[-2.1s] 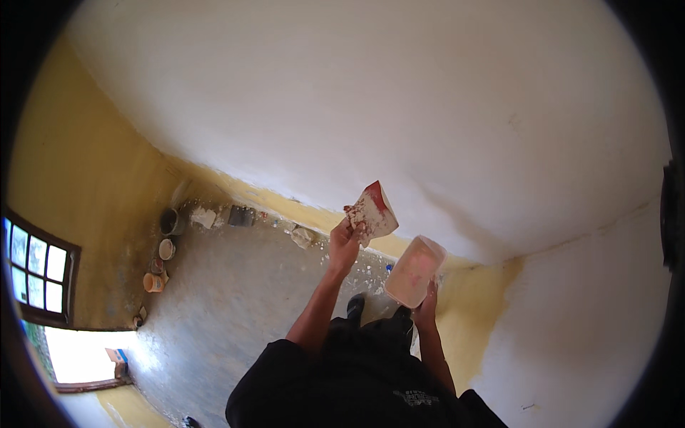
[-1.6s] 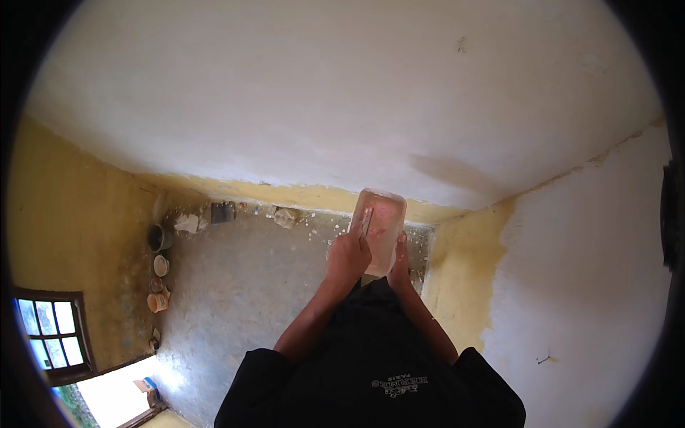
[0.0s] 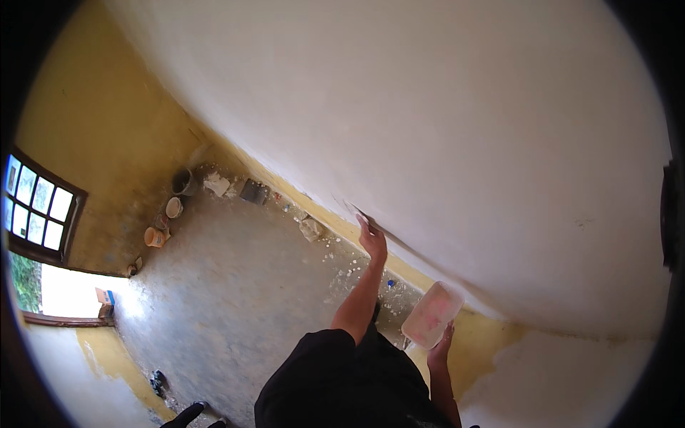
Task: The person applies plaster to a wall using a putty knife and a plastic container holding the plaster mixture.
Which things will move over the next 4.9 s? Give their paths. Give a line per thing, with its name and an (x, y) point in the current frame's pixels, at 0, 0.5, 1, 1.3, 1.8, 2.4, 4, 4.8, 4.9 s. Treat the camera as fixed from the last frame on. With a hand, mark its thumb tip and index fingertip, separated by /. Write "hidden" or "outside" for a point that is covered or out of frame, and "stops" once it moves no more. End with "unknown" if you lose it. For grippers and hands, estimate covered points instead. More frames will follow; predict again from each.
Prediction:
red plastic putty knife: (363, 216) (345, 227) (337, 211) (340, 202) (386, 193) (340, 235) (353, 214) (308, 191) (301, 196)
left hand: (368, 226)/(357, 214) (342, 233)/(341, 229) (334, 217)/(335, 210) (338, 211)/(340, 201) (389, 220)/(391, 207) (348, 248)/(349, 243) (351, 224)/(351, 210) (310, 211)/(307, 194) (303, 213)/(301, 201)
right hand: (449, 325)/(445, 316) (450, 319)/(444, 309) (442, 321)/(434, 312) (440, 318)/(432, 308) (441, 313)/(430, 302) (446, 321)/(440, 310) (439, 315)/(431, 305) (446, 320)/(433, 309) (451, 324)/(438, 311)

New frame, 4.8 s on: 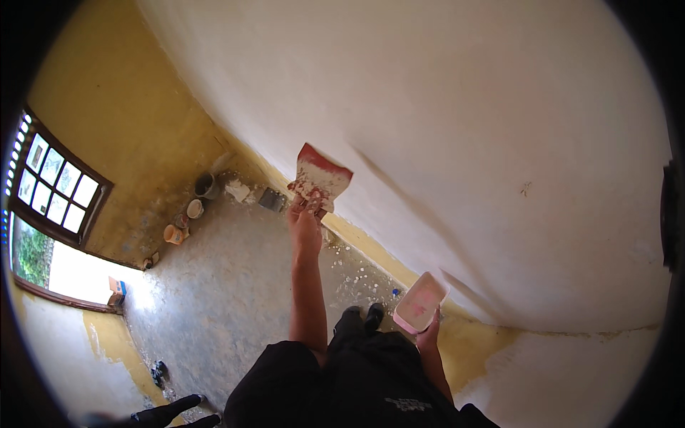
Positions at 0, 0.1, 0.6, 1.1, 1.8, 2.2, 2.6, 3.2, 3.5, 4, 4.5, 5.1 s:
red plastic putty knife: (319, 180) (314, 188) (389, 220) (348, 235) (367, 214) (369, 200) (347, 232) (372, 247) (378, 234) (389, 231) (396, 246) (405, 259)
pink plastic plaster container: (420, 303) (424, 305) (437, 312) (429, 307) (430, 310) (432, 313) (439, 320) (443, 322) (440, 324) (439, 317) (435, 315) (440, 320)
left hand: (319, 194)/(318, 183) (315, 201)/(314, 192) (398, 236)/(390, 224) (352, 240)/(353, 236) (364, 225)/(367, 213) (360, 216)/(360, 204) (355, 239)/(354, 237) (373, 256)/(373, 253) (380, 241)/(382, 236) (393, 241)/(395, 232) (399, 258)/(401, 254) (403, 269)/(403, 268)
right hand: (439, 307)/(428, 298) (443, 309)/(432, 299) (454, 317)/(446, 309) (451, 314)/(443, 305) (449, 314)/(442, 304) (453, 315)/(441, 305) (455, 324)/(448, 315) (457, 329)/(454, 320) (456, 330)/(450, 320) (455, 323)/(448, 314) (453, 321)/(448, 312) (457, 325)/(451, 317)

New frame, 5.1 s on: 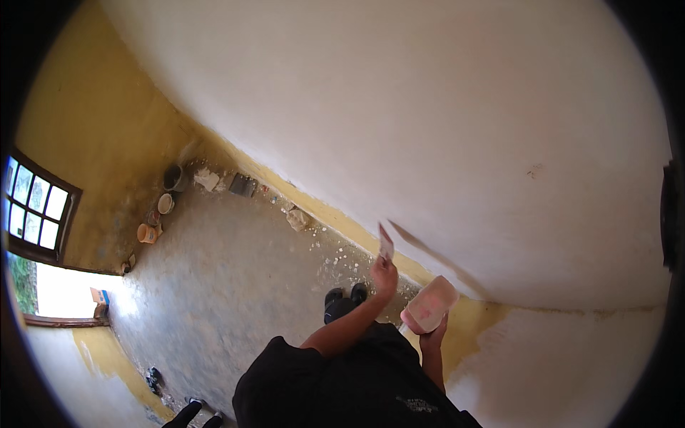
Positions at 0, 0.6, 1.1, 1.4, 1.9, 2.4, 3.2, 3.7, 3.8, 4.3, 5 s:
red plastic putty knife: (385, 243) (389, 224) (347, 211) (398, 220) (346, 204) (433, 238) (367, 271) (324, 257) (319, 257) (292, 240) (295, 238)
pink plastic plaster container: (429, 305) (429, 306) (427, 303) (428, 305) (427, 304) (425, 305) (360, 263) (328, 252) (323, 252) (311, 247) (329, 262)
left hand: (384, 254)/(384, 252) (393, 236)/(394, 231) (360, 223)/(358, 218) (403, 244)/(397, 228) (347, 209)/(350, 205) (428, 263)/(428, 255) (371, 276)/(358, 275) (324, 260)/(320, 263) (316, 260)/(313, 262) (280, 238)/(287, 236) (279, 243)/(288, 239)
right hand: (447, 310)/(440, 300) (443, 309)/(439, 299) (445, 307)/(439, 297) (446, 309)/(440, 300) (445, 308)/(438, 297) (436, 301)/(426, 292) (375, 270)/(374, 264) (344, 259)/(346, 254) (339, 259)/(338, 253) (329, 258)/(327, 251) (345, 275)/(340, 266)

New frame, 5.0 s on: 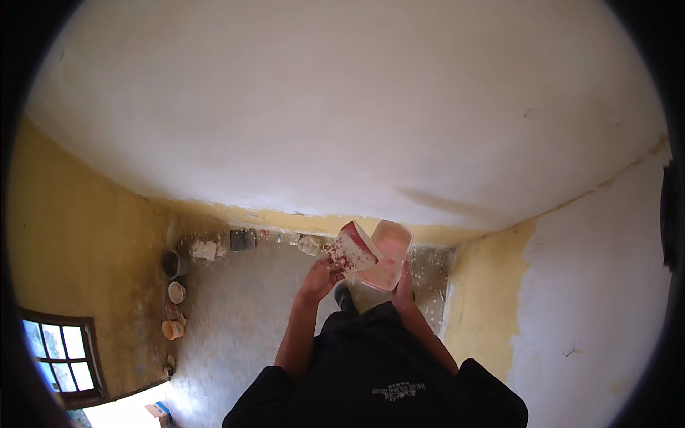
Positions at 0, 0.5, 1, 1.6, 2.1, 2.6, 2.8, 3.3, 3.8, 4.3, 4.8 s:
red plastic putty knife: (353, 249) (375, 176) (331, 63) (380, 128) (378, 4) (479, 58) (313, 38) (366, 122) (265, 47) (357, 127) (393, 142)
pink plastic plaster container: (385, 256) (456, 263) (460, 253) (462, 262) (464, 263) (462, 262) (463, 262) (452, 257) (448, 260) (452, 253) (454, 259)
left hand: (342, 261)/(347, 253) (368, 198)/(364, 183) (355, 101)/(336, 80) (390, 152)/(381, 128) (405, 40)/(395, 35) (471, 97)/(465, 62) (335, 81)/(318, 54) (358, 160)/(356, 134) (272, 98)/(269, 60) (348, 163)/(351, 133) (391, 173)/(392, 145)
right hand: (405, 259)/(394, 255) (472, 267)/(461, 259) (479, 258)/(468, 247) (480, 266)/(468, 257) (481, 266)/(472, 255) (480, 265)/(468, 257) (479, 265)/(468, 256) (471, 260)/(459, 250) (465, 264)/(454, 253) (473, 255)/(461, 246) (472, 261)/(462, 251)

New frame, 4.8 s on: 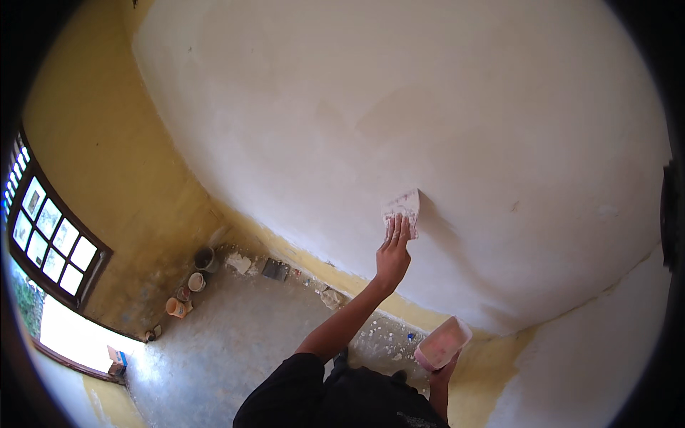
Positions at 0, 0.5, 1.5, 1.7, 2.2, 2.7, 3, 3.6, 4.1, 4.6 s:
red plastic putty knife: (402, 213) (333, 139) (405, 192) (342, 196) (315, 180) (374, 121) (383, 167) (347, 181) (291, 186) (380, 177)
left hand: (395, 239)/(399, 214) (346, 171)/(339, 153) (401, 222)/(404, 198) (345, 215)/(341, 206) (312, 188)/(311, 188) (388, 156)/(382, 138) (373, 181)/(376, 171) (358, 203)/(349, 183) (296, 193)/(298, 188) (366, 205)/(362, 184)
right hand: (458, 351)/(453, 340) (461, 349)/(455, 339) (462, 351)/(455, 340) (461, 351)/(455, 340) (459, 355)/(453, 344) (463, 356)/(454, 345) (461, 354)/(453, 344) (451, 350)/(444, 341) (448, 342)/(441, 333) (442, 346)/(439, 336)

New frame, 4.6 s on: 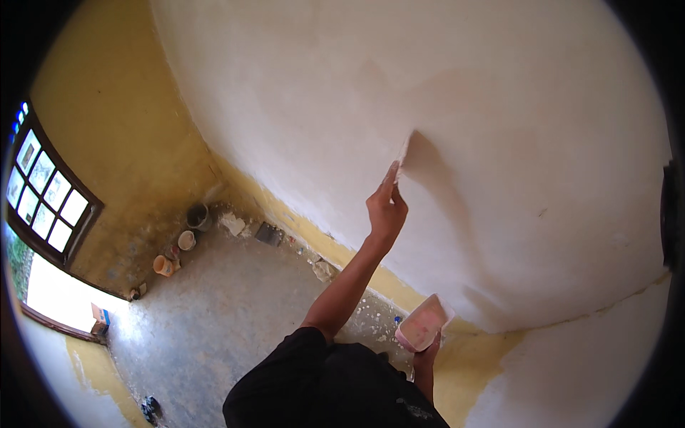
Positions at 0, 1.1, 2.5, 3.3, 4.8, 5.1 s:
red plastic putty knife: (404, 154) (385, 140) (444, 182) (331, 193) (430, 289) (427, 305)
pink plastic plaster container: (424, 324) (421, 322) (421, 320) (423, 318) (417, 298) (419, 300)
left hand: (385, 181)/(385, 159) (394, 175)/(388, 153) (418, 204)/(428, 184) (343, 202)/(346, 196) (422, 295)/(425, 284) (420, 303)/(424, 293)
right hand: (434, 331)/(430, 321) (429, 331)/(427, 323) (432, 331)/(430, 320) (433, 332)/(432, 321) (434, 309)/(427, 297) (435, 312)/(426, 300)

